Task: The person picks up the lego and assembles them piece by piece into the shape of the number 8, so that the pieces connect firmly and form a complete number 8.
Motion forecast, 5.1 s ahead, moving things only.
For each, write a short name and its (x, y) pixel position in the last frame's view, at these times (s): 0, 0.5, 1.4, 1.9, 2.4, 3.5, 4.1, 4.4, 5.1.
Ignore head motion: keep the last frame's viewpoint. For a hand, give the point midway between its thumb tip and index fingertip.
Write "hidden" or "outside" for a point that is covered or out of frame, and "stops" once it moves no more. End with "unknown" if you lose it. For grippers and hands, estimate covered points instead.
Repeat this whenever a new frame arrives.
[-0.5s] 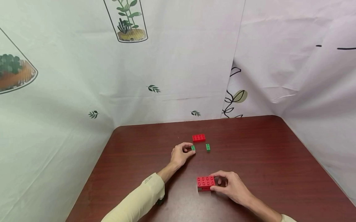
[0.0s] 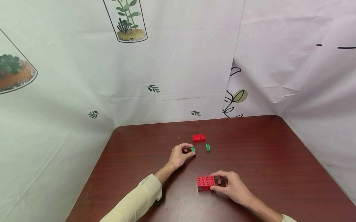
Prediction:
small green lego brick: (193, 150) (196, 155) (198, 165) (199, 173) (199, 177) stops
left hand: (192, 151) (195, 157) (198, 168) (199, 176) (198, 180) stops

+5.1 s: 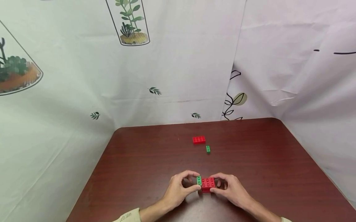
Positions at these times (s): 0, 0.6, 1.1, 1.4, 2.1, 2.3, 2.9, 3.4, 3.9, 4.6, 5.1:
small green lego brick: (208, 149) (208, 149) (208, 149) (208, 149) (208, 148) (208, 149) (208, 150) (208, 152) (208, 158) (212, 172) (212, 179)
left hand: (198, 184) (196, 180) (194, 177) (196, 181) (198, 184) stops
right hand: (208, 187) (208, 171) (208, 150) (208, 149) (206, 150) (206, 150) (206, 151) (207, 153) (207, 159) (210, 175) (210, 183)

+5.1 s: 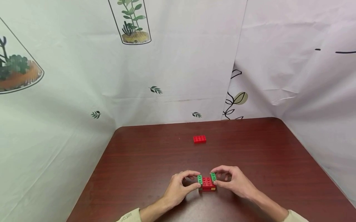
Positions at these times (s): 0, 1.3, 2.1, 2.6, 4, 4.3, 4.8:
left hand: (199, 182) (199, 182) (199, 182) (199, 182) (198, 175) (194, 156) (192, 141)

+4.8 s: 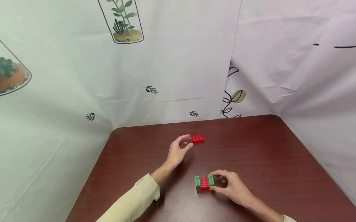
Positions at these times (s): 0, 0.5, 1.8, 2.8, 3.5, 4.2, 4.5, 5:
long red lego brick: (197, 139) (197, 139) (198, 139) (200, 144) (206, 153) (205, 165) (204, 171) (205, 176)
left hand: (190, 141) (189, 138) (192, 141) (194, 145) (199, 155) (197, 167) (196, 173) (197, 178)

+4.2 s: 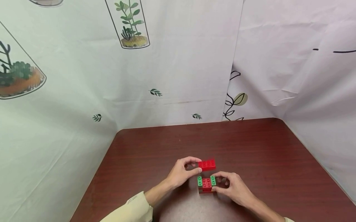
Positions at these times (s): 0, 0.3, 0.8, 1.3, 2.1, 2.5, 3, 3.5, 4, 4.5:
long red lego brick: (207, 165) (206, 170) (207, 176) (207, 178) stops
left hand: (199, 168) (198, 173) (199, 178) (199, 181) stops

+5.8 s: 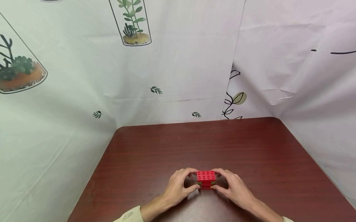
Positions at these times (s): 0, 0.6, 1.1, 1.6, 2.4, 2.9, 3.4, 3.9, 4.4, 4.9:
small green lego brick: (200, 183) (199, 183) (199, 183) (197, 177) (194, 167) (193, 163) stops
small green lego brick: (213, 183) (213, 183) (212, 183) (210, 176) (206, 166) (204, 162) stops
long red lego brick: (206, 176) (206, 176) (206, 176) (203, 169) (200, 160) (198, 156) stops
red, green and yellow lego stack: (206, 186) (206, 186) (206, 186) (204, 183) (201, 175) (199, 172) stops
left hand: (197, 183) (196, 183) (196, 183) (193, 178) (191, 169) (190, 166) stops
right hand: (210, 182) (210, 183) (210, 183) (209, 178) (205, 171) (204, 167) stops

